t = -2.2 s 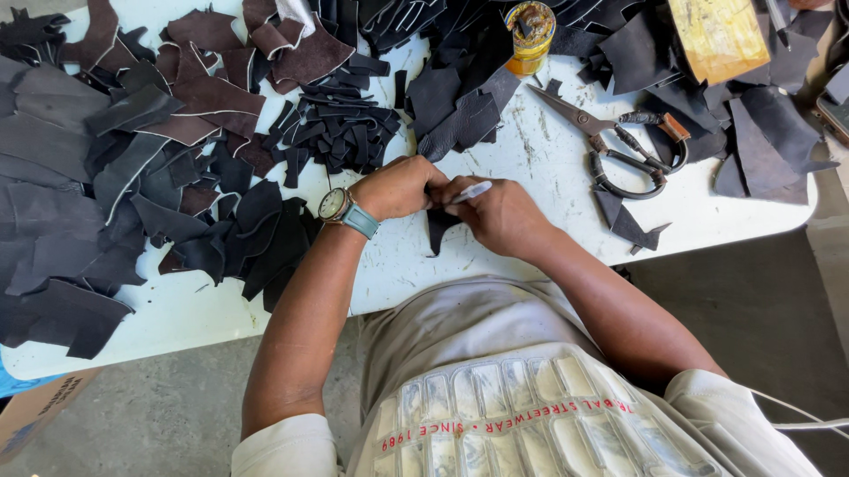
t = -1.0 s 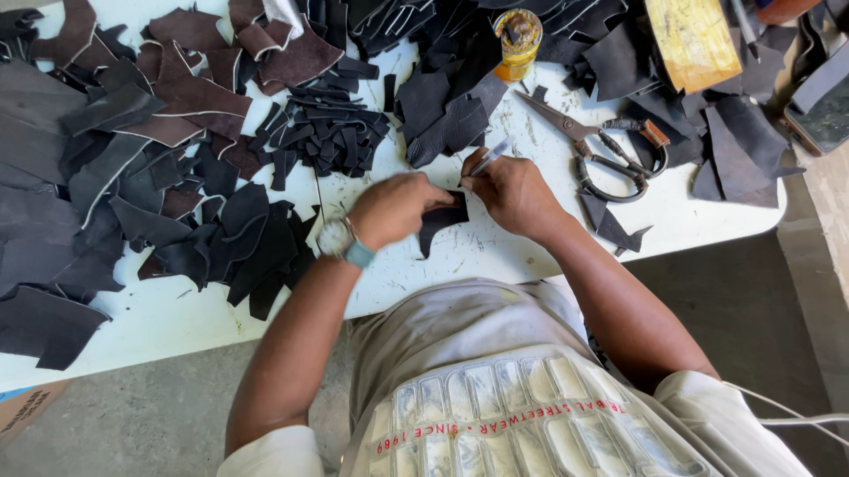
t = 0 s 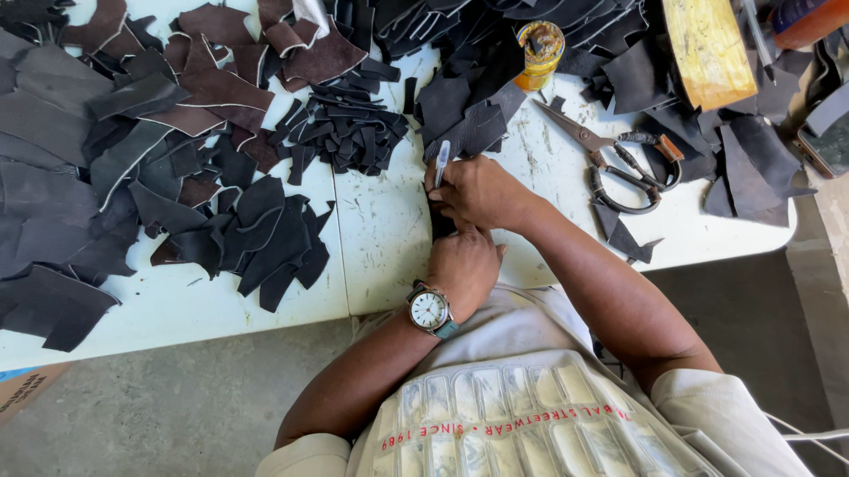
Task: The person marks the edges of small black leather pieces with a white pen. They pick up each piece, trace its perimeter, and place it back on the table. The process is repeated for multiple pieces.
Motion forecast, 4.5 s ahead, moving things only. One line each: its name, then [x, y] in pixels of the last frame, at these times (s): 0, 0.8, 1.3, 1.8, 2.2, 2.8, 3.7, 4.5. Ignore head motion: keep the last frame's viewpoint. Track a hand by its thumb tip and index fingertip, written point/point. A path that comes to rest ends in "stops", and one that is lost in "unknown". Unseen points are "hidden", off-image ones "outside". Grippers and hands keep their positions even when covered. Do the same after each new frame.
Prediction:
white pen: [440, 163] [482, 161] [466, 185] [521, 161] [537, 153] [493, 171] [487, 144] [493, 159]
small brown template strip: hidden [456, 200] [449, 202] [442, 204] [440, 203] [425, 162] [390, 174] [459, 212]
black leather piece with pointed corner: [442, 223] [454, 222] [446, 227] [446, 219] [450, 214] [441, 196] [452, 169] [461, 111]
left hand: [503, 250]/[472, 224] [431, 208]/[461, 204] [436, 207]/[448, 203] [427, 214]/[432, 186] [430, 208]/[424, 189] [411, 173]/[404, 163] [389, 178]/[388, 177] [440, 219]/[434, 209]
right hand: [436, 202]/[439, 188] [471, 192]/[473, 186] [451, 209]/[452, 197] [477, 174]/[473, 169] [515, 163]/[508, 161] [458, 208]/[450, 200] [468, 180]/[458, 169] [478, 201]/[477, 193]

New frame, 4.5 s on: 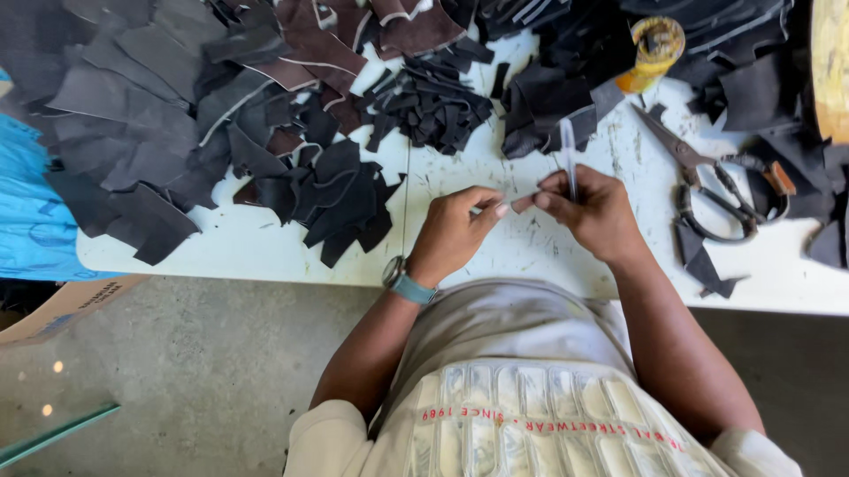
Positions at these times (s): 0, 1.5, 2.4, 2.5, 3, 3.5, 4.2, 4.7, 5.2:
white pen: [569, 156] [557, 168] [557, 153] [569, 153] [563, 157] [560, 158] [540, 169] [564, 166] [534, 174]
small curved black leather piece: hidden [527, 200] [517, 194] [492, 206] [402, 199] stops
rounded black leather piece: hidden [326, 180] [326, 180] [326, 180] [332, 178] [307, 152] [435, 210] stops
long jagged black leather piece: hidden hidden hidden hidden hidden [359, 189] [359, 189] [359, 189] [367, 165]
left hand: [503, 207]/[498, 197] [484, 200]/[483, 192] [495, 208]/[502, 185] [474, 213]/[483, 194] [341, 197]/[306, 173] [303, 151]/[286, 129] [373, 173]/[360, 160] [345, 160]/[333, 158] [381, 183]/[356, 166]
right hand: [544, 197]/[545, 188] [527, 205]/[518, 208] [541, 177]/[529, 204] [545, 176]/[535, 199] [537, 189]/[536, 200] [536, 191]/[535, 202] [517, 201]/[515, 209] [523, 203]/[528, 202] outside

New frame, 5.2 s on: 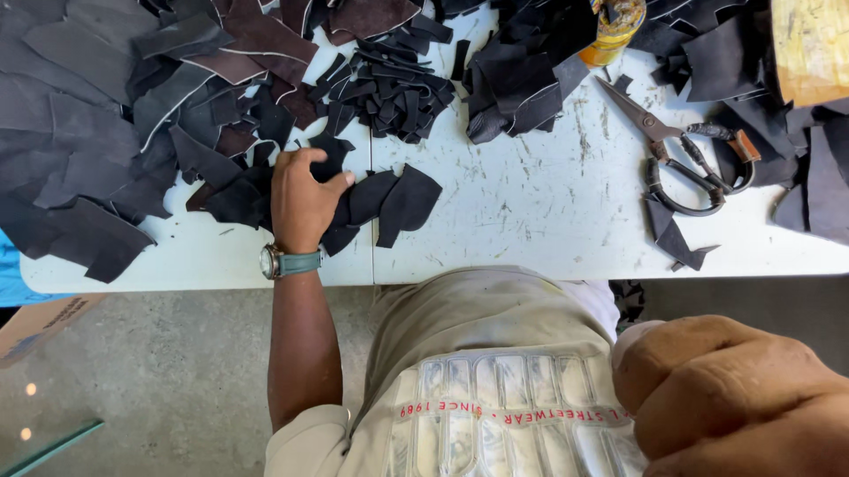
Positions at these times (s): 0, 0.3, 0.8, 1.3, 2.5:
white pen: [502, 157] [484, 164] [454, 174] [519, 103] [463, 183]
small curved black leather piece: [369, 196] [369, 196] [369, 196] [369, 196] [340, 178]
long jagged black leather piece: [329, 158] [328, 152] [389, 151] [446, 146] [453, 209]
left hand: [347, 176]/[319, 159] [338, 167]/[305, 155] [381, 143]/[376, 127] [429, 146]/[429, 137] [328, 173]/[324, 159]
right hand: outside outside/[660, 470] [427, 210]/[434, 182] [460, 136]/[471, 147] [479, 208]/[494, 201]

